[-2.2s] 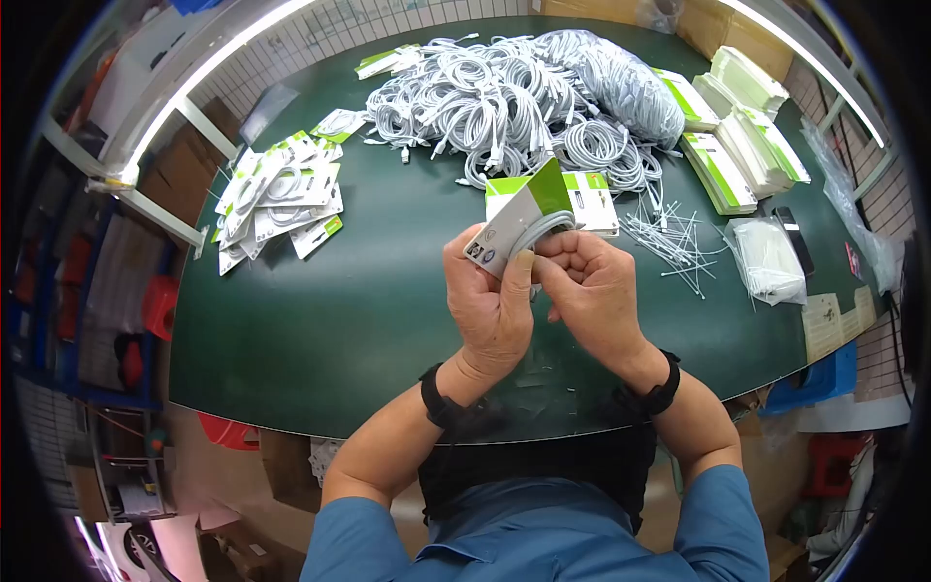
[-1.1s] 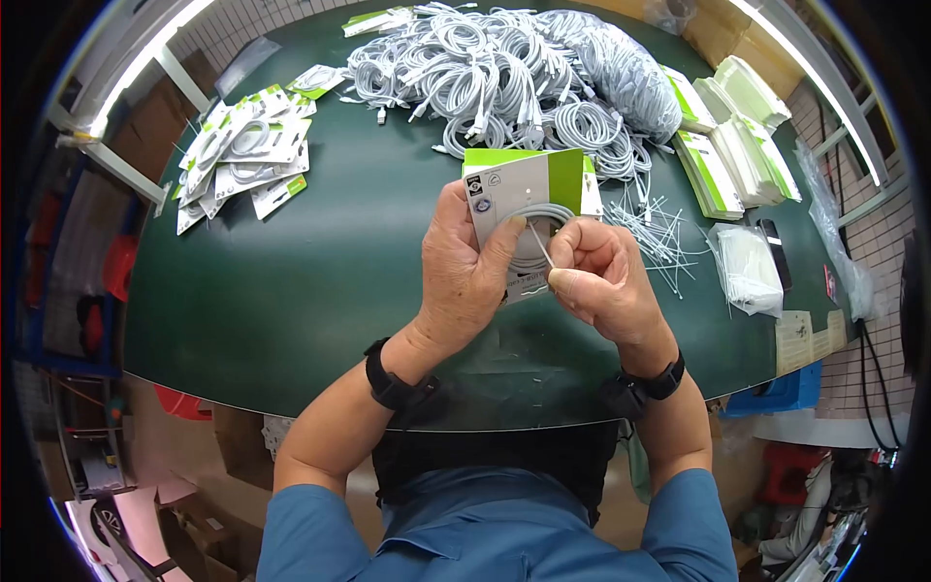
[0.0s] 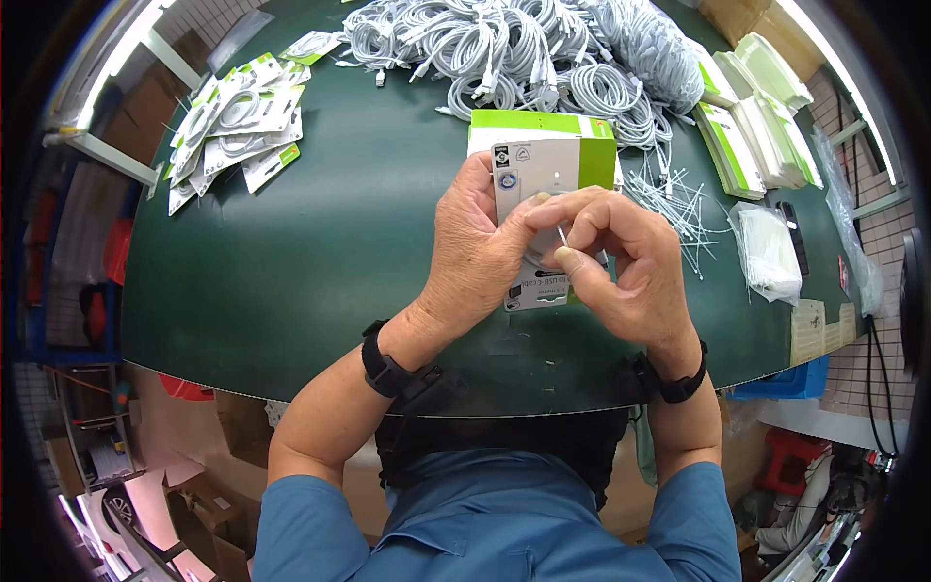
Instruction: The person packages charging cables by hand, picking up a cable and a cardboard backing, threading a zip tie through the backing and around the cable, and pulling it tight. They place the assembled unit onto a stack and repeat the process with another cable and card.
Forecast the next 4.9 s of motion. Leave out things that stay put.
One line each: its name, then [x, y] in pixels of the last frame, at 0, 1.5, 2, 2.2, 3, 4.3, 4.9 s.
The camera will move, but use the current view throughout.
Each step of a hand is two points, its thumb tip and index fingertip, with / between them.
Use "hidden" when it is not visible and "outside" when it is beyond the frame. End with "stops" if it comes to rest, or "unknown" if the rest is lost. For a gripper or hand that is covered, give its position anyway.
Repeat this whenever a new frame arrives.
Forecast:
green and white backing card: [550, 218] [552, 245] [563, 237] stops
white zip tie: [561, 236] [563, 218] [572, 224] [571, 230] [585, 232] stops
left hand: [542, 196]/[531, 160] [551, 205]/[540, 171] [560, 214]/[549, 175] [559, 213]/[547, 170] [557, 213]/[543, 168] [559, 218]/[547, 175] [559, 217]/[550, 175]
right hand: [563, 257]/[580, 254] [563, 198]/[573, 184] [589, 225]/[577, 199] [585, 229]/[576, 213] [587, 215]/[594, 206] [591, 205]/[604, 200] [590, 206]/[605, 200]

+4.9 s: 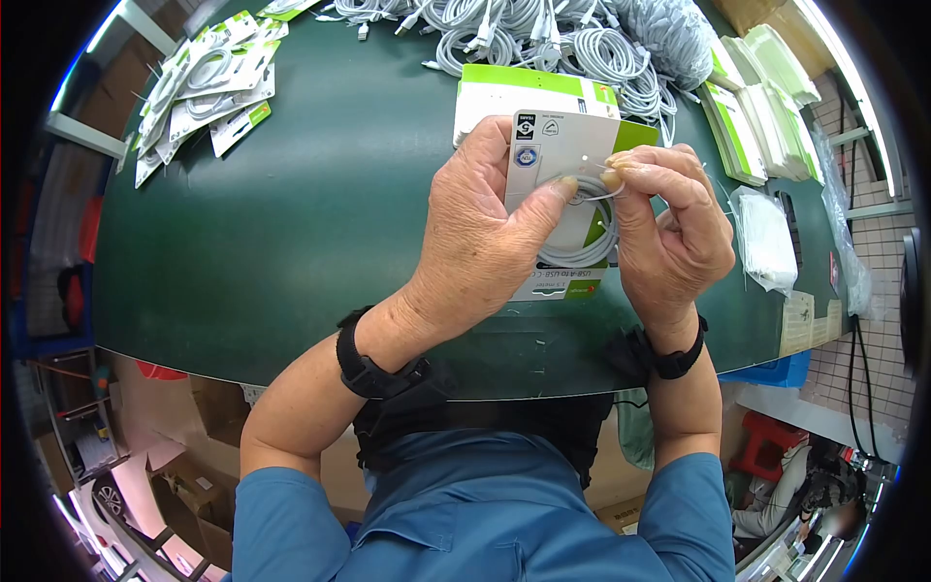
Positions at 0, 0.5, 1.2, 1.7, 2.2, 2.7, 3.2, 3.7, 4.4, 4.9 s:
green and white backing card: [570, 208] [571, 206] [573, 214] [609, 242] [605, 247] [602, 243] [596, 251] [594, 246] [613, 257] [599, 251]
coiled white charging cable: [573, 221] [571, 222] [575, 239] [606, 263] [605, 268] [602, 265] [599, 272] [591, 259] [605, 268] [599, 255]
white zip tie: [599, 196] [599, 195] [591, 197] [604, 232] [609, 244] [611, 235] [592, 234] [592, 223] [614, 235] [618, 211]
left hand: [567, 183]/[557, 135] [567, 187]/[558, 140] [574, 198]/[567, 148] [603, 228]/[596, 172] [599, 247]/[593, 181] [597, 237]/[590, 174] [597, 248]/[588, 181] [599, 241]/[590, 188] [614, 256]/[615, 222] [598, 234]/[602, 194]
right hand: [603, 173]/[623, 167] [595, 175]/[608, 169] [597, 193]/[603, 175] [623, 195]/[608, 191] [627, 202]/[613, 199] [629, 191]/[620, 201] [600, 158]/[626, 170] [585, 178]/[615, 178] [613, 144]/[613, 160] [698, 143]/[684, 157]

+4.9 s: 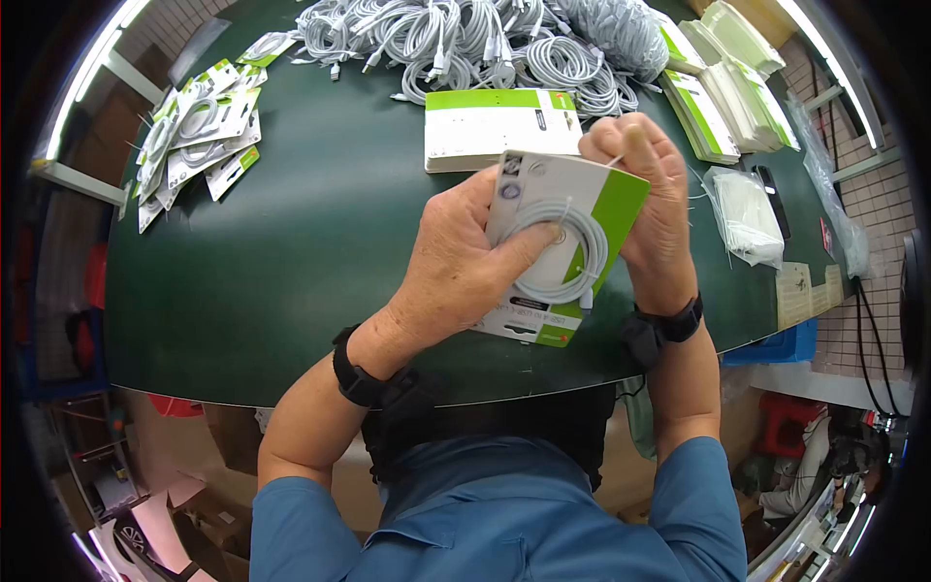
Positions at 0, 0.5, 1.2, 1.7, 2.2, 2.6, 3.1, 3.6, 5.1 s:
green and white backing card: [556, 247] [503, 200] [527, 210] [515, 201] [507, 199] [488, 183] [496, 169] [467, 153] [204, 97]
coiled white charging cable: [556, 252] [509, 197] [530, 202] [517, 196] [510, 193] [491, 172] [497, 158] [466, 141] [210, 92]
white zip tie: [567, 208] [507, 155] [546, 152] [528, 147] [519, 145] [490, 124] [509, 104] [525, 96] hidden
left hand: [551, 232]/[553, 195] [497, 175]/[485, 127] [516, 185]/[515, 149] [505, 176]/[508, 138] [503, 166]/[500, 137] [462, 156]/[465, 116] [497, 165]/[483, 98] [517, 198]/[524, 175] [211, 123]/[208, 120]
right hand: [633, 130]/[624, 146] [545, 163]/[583, 99] [557, 163]/[575, 126] [545, 166]/[559, 142] [539, 169]/[560, 133] [519, 186]/[527, 145] [534, 170]/[531, 153] [546, 170]/[546, 155] [508, 207]/[504, 201]

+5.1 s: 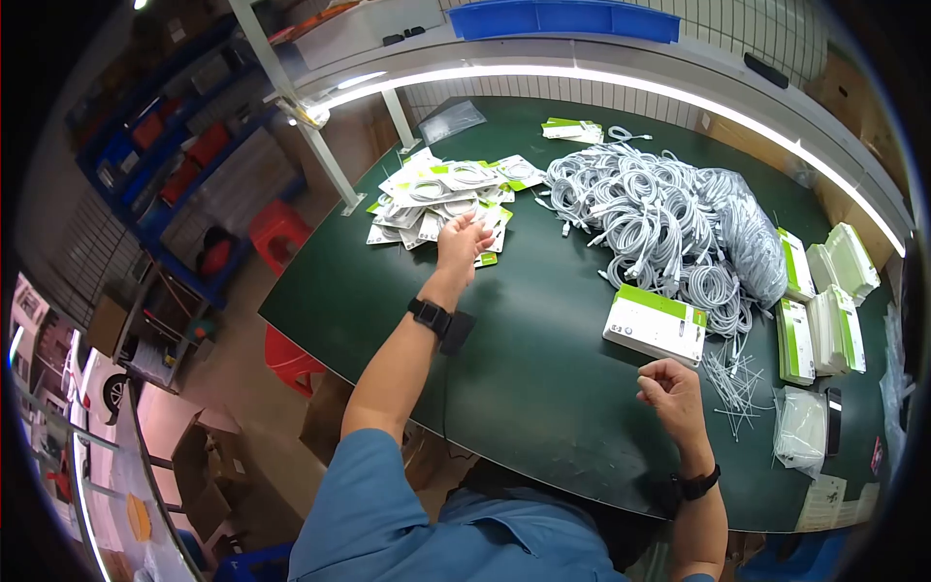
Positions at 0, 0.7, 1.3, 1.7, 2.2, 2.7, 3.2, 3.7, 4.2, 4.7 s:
left hand: [481, 222]/[475, 214] [710, 436]/[714, 415] [702, 427]/[705, 413] [708, 338]/[708, 307] [734, 217]/[726, 197] [710, 220]/[708, 211] [816, 279]/[815, 268] [787, 379]/[793, 372] [661, 241]/[656, 238] [660, 251]/[630, 245]
right hand: [642, 379]/[641, 374] [740, 258]/[741, 261] [706, 281]/[707, 283] [732, 309]/[735, 307] [627, 371]/[640, 351] [629, 373]/[646, 359] [701, 411]/[722, 395] [728, 465]/[736, 456] [726, 358]/[725, 354] [705, 326]/[704, 324]

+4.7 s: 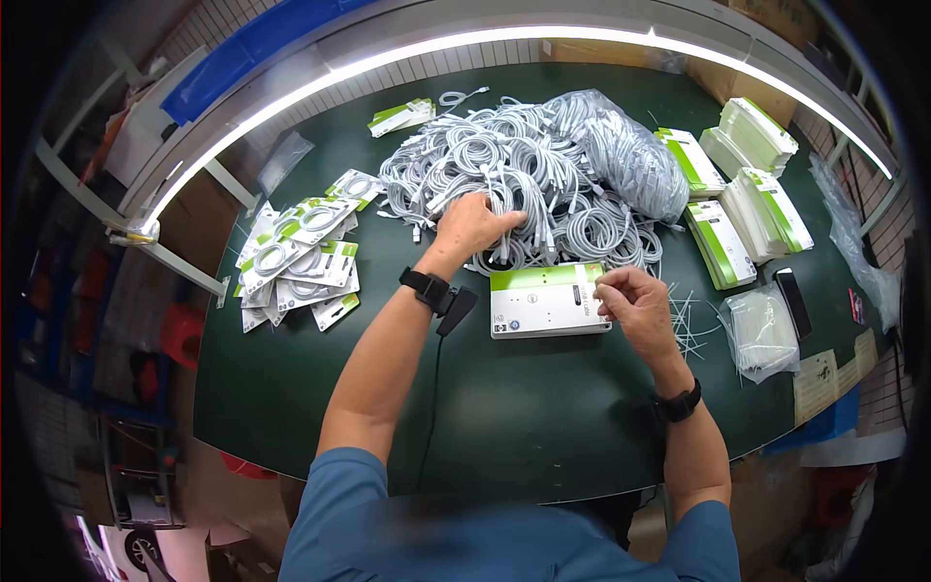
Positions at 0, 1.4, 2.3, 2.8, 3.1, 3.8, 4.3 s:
coiled white charging cable: hidden [590, 282] [535, 345] [545, 373] [541, 377] [572, 334] [570, 345]
left hand: [520, 219]/[486, 226] [545, 324]/[567, 309] [502, 311]/[535, 304] [550, 363]/[562, 344] [550, 365]/[560, 353] [556, 367]/[537, 303] [581, 393]/[609, 365]
right hand: [600, 289]/[598, 286] [634, 284]/[604, 274] [567, 332]/[542, 342] [566, 358]/[555, 385] [559, 373]/[561, 393] [600, 332]/[587, 361] [594, 344]/[585, 302]

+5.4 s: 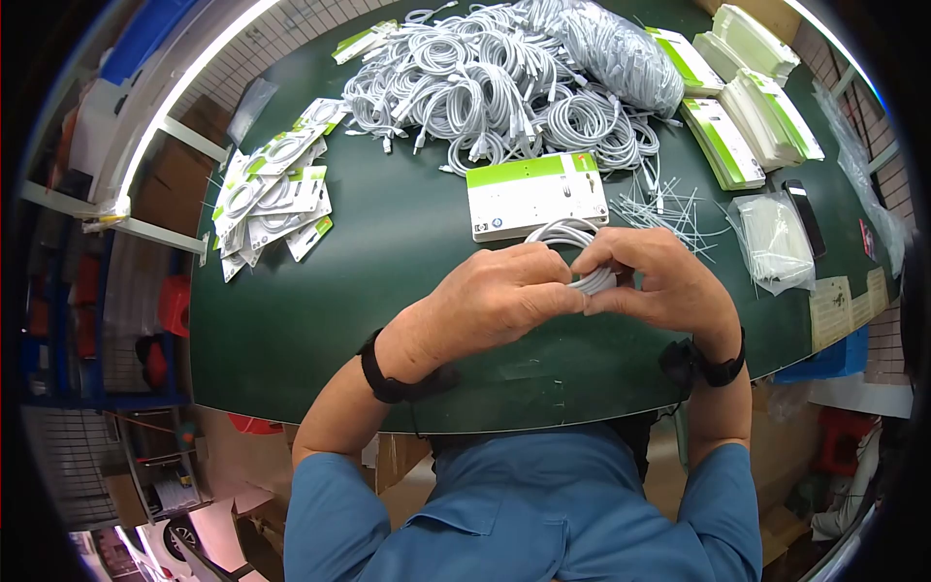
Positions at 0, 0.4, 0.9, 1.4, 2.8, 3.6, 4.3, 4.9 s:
coiled white charging cable: [570, 256] [578, 239] [630, 173] [629, 174] [539, 246] [551, 232] [541, 240] [551, 248]
green and white backing card: [537, 194] [537, 194] [537, 194] [543, 194] [512, 297] [533, 244] [538, 247] [544, 256]
left hand: [557, 307]/[578, 299] [563, 293]/[581, 286] [540, 233]/[539, 167] [529, 224]/[530, 171] [489, 292]/[528, 296] [539, 273]/[552, 256] [538, 247]/[538, 238] [547, 253]/[543, 243]
right hand: [593, 310]/[583, 275] [602, 289]/[594, 264] [635, 207]/[629, 191] [632, 207]/[629, 190] [547, 291]/[540, 278] [565, 280]/[562, 267] [555, 291]/[552, 270] [568, 294]/[568, 280]

